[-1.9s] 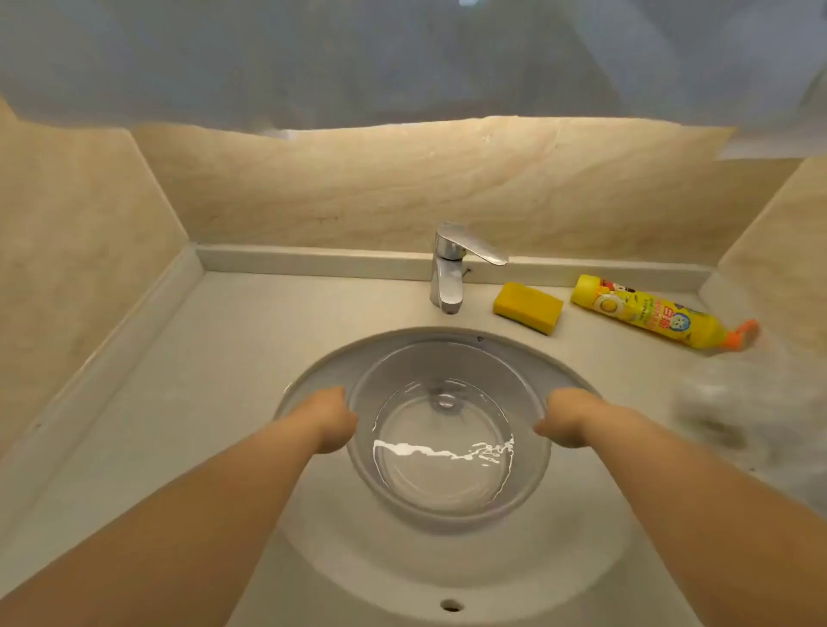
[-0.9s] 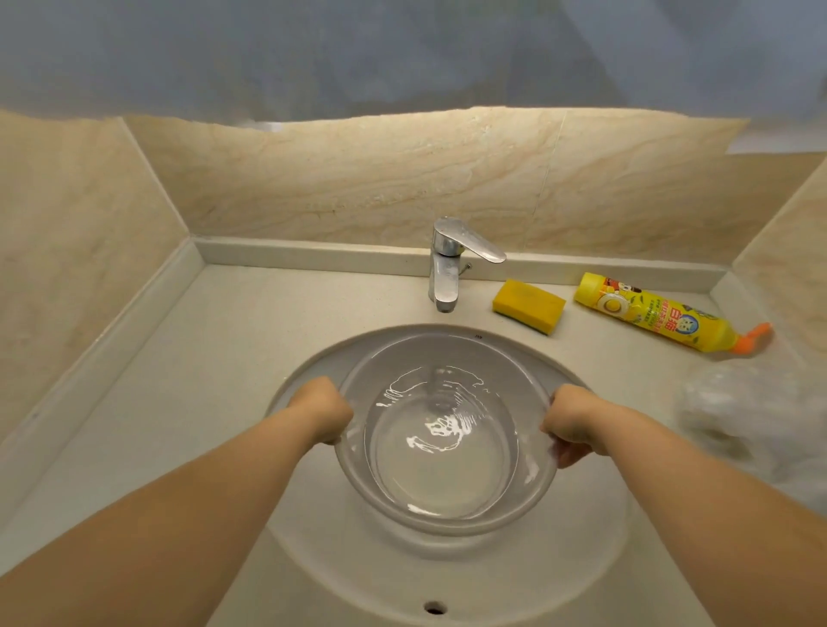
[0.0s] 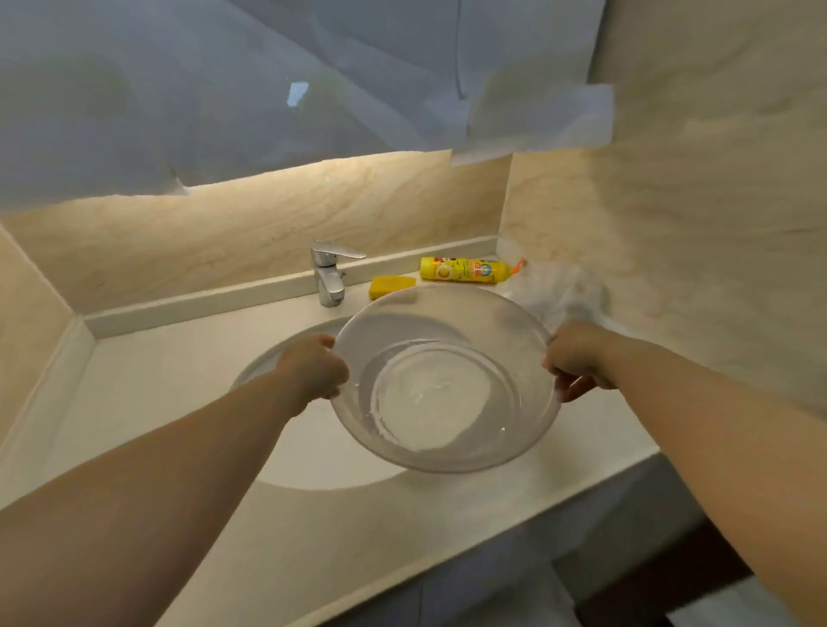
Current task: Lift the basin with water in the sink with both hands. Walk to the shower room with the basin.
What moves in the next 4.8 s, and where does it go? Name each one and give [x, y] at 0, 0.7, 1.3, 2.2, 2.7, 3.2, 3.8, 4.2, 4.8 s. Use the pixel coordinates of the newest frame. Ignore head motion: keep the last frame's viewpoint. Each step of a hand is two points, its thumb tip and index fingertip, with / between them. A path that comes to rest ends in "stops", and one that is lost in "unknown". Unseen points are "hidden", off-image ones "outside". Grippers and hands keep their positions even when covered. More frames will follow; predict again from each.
clear plastic basin: [446, 380] outside outside outside outside outside outside outside outside
left hand: [342, 379]/[339, 347] [672, 551]/[659, 503] outside outside outside outside outside outside outside
right hand: [554, 363]/[541, 363] outside outside outside outside outside outside outside outside

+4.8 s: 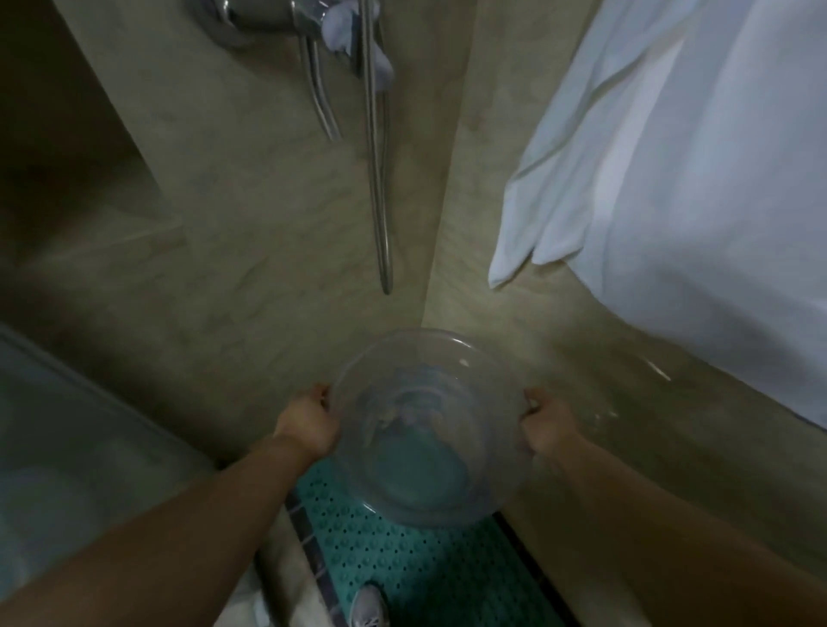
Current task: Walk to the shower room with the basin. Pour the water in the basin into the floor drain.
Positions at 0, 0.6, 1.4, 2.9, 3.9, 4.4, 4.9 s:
clear plastic basin: [430, 428] [416, 376] [412, 410] [418, 417] stops
left hand: [341, 409]/[334, 394] [359, 375]/[347, 362] [372, 405]/[367, 397] [378, 401]/[377, 404] stops
right hand: [525, 418]/[522, 396] [478, 363]/[467, 356] [444, 406]/[445, 398] [453, 410]/[455, 411] stops

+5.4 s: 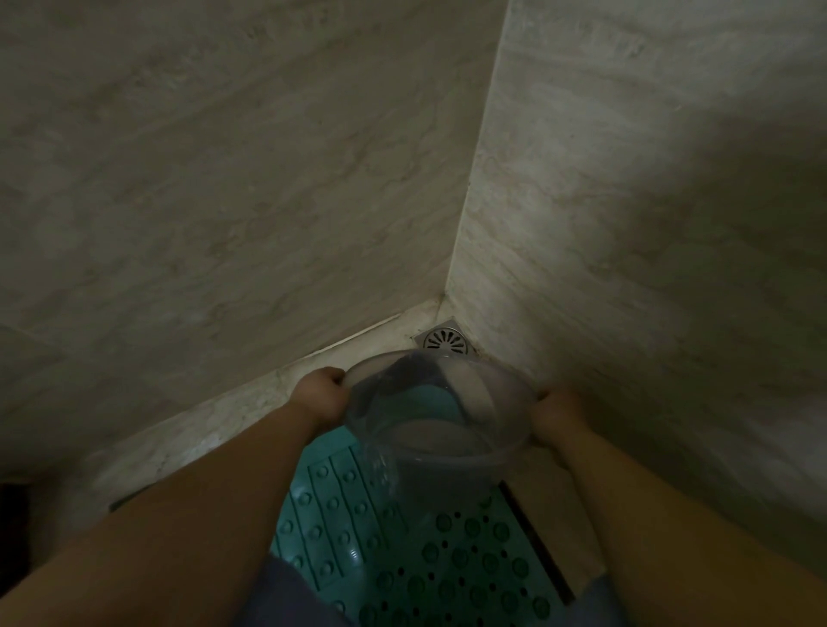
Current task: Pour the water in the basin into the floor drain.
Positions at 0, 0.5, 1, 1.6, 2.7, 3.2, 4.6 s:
clear plastic basin: [441, 429] [440, 429] [437, 427] [438, 424] [438, 420] [440, 417] [441, 409]
left hand: [346, 390]/[346, 389] [350, 390]/[352, 397] [347, 380]/[350, 390] [345, 374]/[343, 378] [347, 369]/[341, 365] [351, 367]/[341, 364] [352, 344]/[349, 358]
right hand: [532, 407]/[533, 407] [534, 406]/[532, 404] [532, 403]/[530, 403] [534, 403]/[532, 399] [535, 399]/[524, 401] [531, 396]/[519, 398] [534, 371]/[520, 384]

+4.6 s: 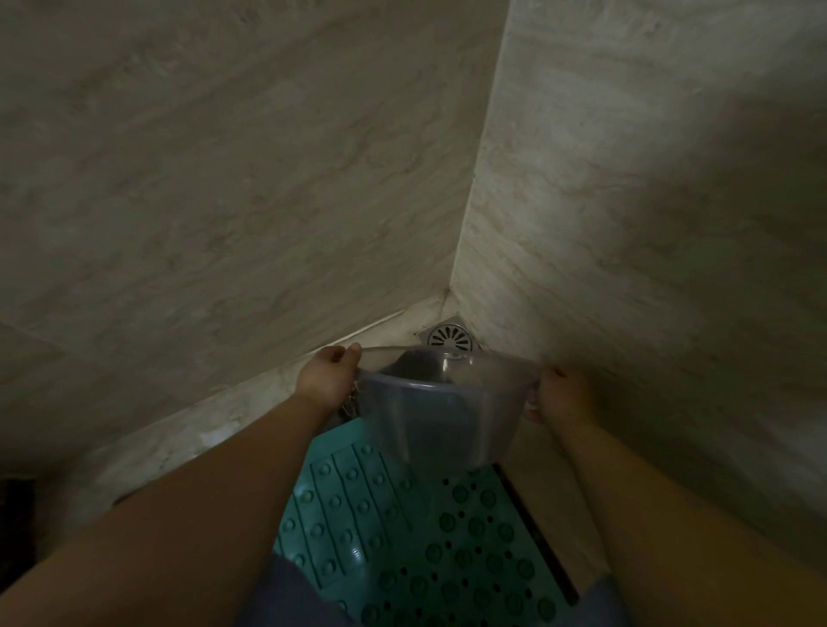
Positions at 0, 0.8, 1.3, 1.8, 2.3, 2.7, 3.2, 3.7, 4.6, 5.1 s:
clear plastic basin: [445, 407] [440, 398] [437, 390] [435, 382] [441, 364] [447, 357] [451, 361] [451, 364] [439, 346] [429, 357]
left hand: [354, 341]/[351, 355] [348, 327]/[351, 348] [349, 342]/[360, 347] [353, 325]/[357, 331] [369, 306]/[355, 314] [370, 300]/[360, 315] [371, 307]/[364, 325] [373, 308]/[366, 328] [350, 324]/[332, 336] [327, 345]/[327, 350]
right hand: [540, 368]/[526, 382] [538, 361]/[523, 371] [515, 352]/[512, 347] [514, 340]/[528, 338] [521, 321]/[538, 324] [526, 314]/[538, 324] [529, 311]/[544, 324] [532, 311]/[547, 325] [541, 337]/[536, 330] [533, 367]/[520, 367]

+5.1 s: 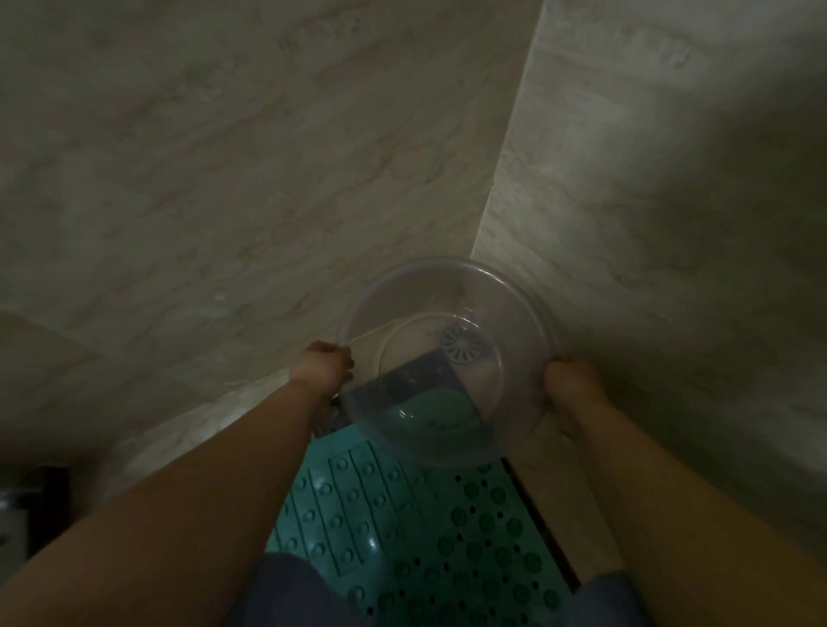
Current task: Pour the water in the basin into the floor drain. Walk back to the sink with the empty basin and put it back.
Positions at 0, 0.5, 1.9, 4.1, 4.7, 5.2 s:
clear plastic basin: [446, 362] [410, 294] hidden hidden hidden hidden
left hand: [347, 349]/[347, 353] [125, 281]/[158, 321] unknown
right hand: [548, 374]/[534, 373] [681, 261]/[660, 250] unknown

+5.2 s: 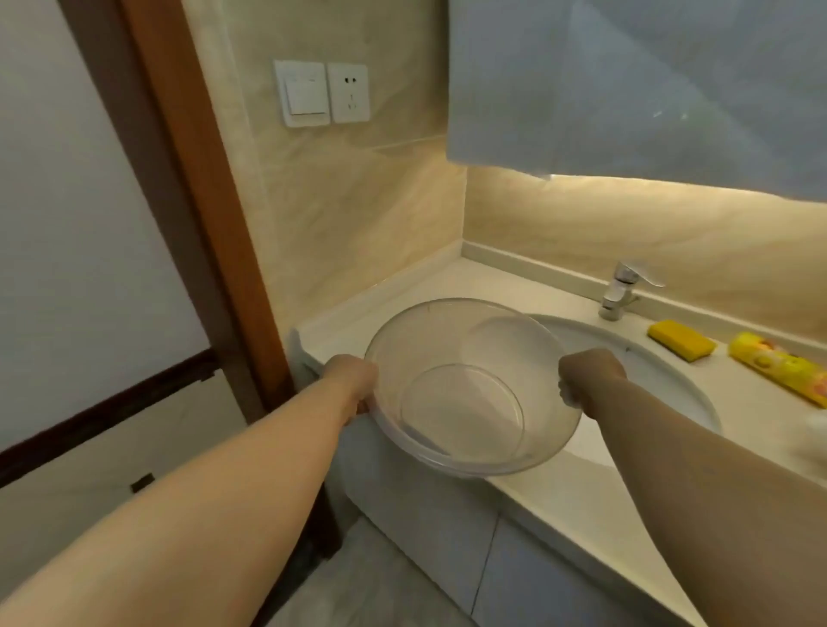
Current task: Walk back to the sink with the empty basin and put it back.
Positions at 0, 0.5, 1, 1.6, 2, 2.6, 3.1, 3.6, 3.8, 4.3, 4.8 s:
clear plastic basin: [470, 387] [567, 363] [579, 376] [574, 387] stops
left hand: [369, 376]/[377, 380] [486, 335]/[495, 335] [514, 351]/[522, 350] [513, 349]/[518, 354] [513, 345]/[513, 343] [510, 348]/[519, 347] [510, 348]/[518, 348] [512, 346]/[519, 345] stops
right hand: [570, 374]/[565, 376] [661, 380]/[656, 385] [662, 407]/[653, 403] [655, 417]/[646, 418] [658, 406]/[661, 406] [664, 414]/[649, 411] [661, 410]/[649, 413] [659, 408]/[645, 404] [660, 413]/[646, 410] stops

